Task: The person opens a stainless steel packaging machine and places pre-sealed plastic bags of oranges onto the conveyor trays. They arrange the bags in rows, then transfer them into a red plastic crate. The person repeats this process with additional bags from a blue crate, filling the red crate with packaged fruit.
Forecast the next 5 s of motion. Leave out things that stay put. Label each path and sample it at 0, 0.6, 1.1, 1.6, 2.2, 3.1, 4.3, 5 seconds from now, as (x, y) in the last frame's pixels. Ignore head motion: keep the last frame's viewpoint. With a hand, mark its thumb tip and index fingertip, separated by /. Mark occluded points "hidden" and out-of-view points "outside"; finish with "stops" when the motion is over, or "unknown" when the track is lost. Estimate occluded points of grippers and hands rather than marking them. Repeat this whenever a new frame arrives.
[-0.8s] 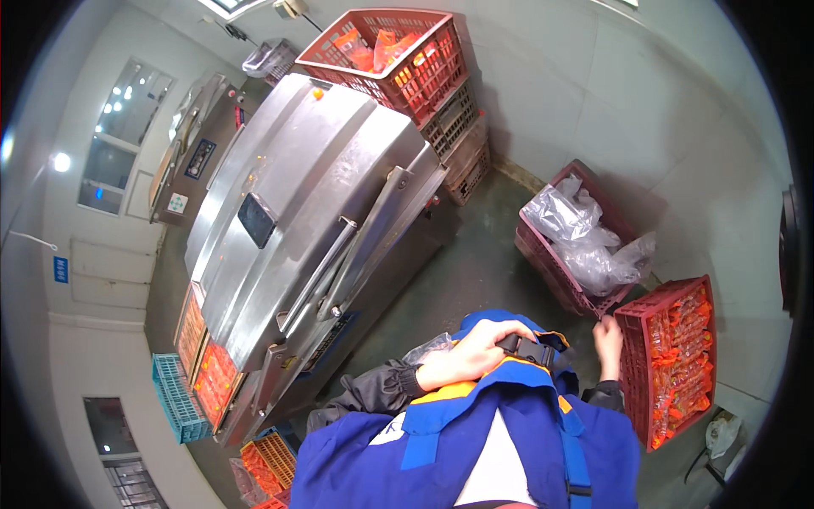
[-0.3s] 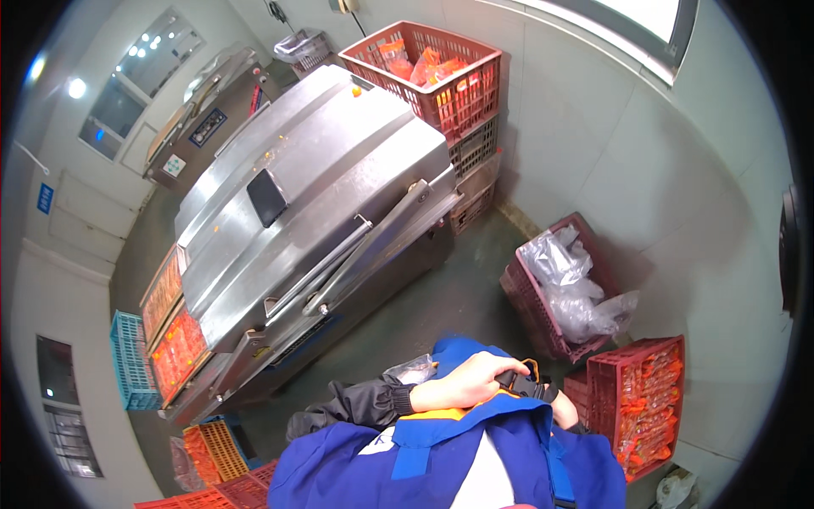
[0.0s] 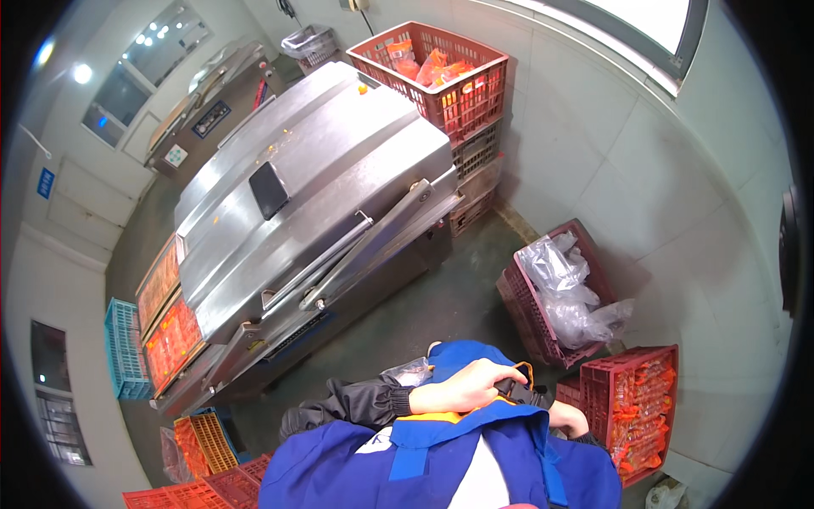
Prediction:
left hand: (487, 392)/(521, 381) (494, 410)/(510, 397) (493, 402)/(509, 390) (465, 382)/(477, 363) (491, 363)/(496, 351) (397, 462)/(394, 456) (405, 422)/(402, 414) (432, 487)/(426, 477)
right hand: (536, 408)/(544, 396) (484, 415)/(488, 399) (467, 416)/(468, 398) (481, 409)/(478, 393) (525, 367)/(526, 357) (491, 384)/(495, 380) (479, 382)/(472, 378) (463, 402)/(460, 399)

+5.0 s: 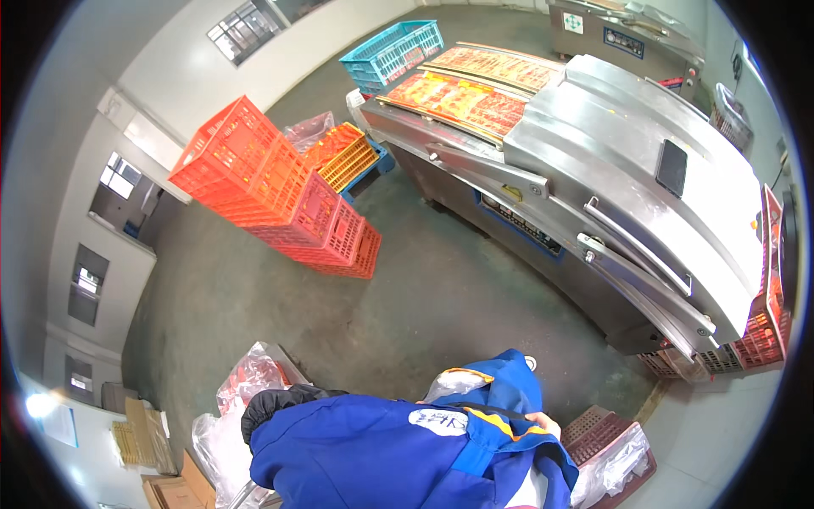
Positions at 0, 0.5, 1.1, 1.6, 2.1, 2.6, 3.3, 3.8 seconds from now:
left hand: (419, 417)/(425, 406) (431, 408)/(436, 399) (479, 394)/(482, 387) (514, 363)/(513, 358) (450, 402)/(443, 401) (411, 255)/(407, 251) (496, 284)/(498, 285) (517, 349)/(520, 342)
right hand: (524, 427)/(524, 422) (515, 505)/(519, 505) (501, 508)/outside (577, 438)/(579, 438) (626, 379)/(623, 373) (562, 259)/(559, 254) (607, 408)/(606, 405) (642, 352)/(640, 349)

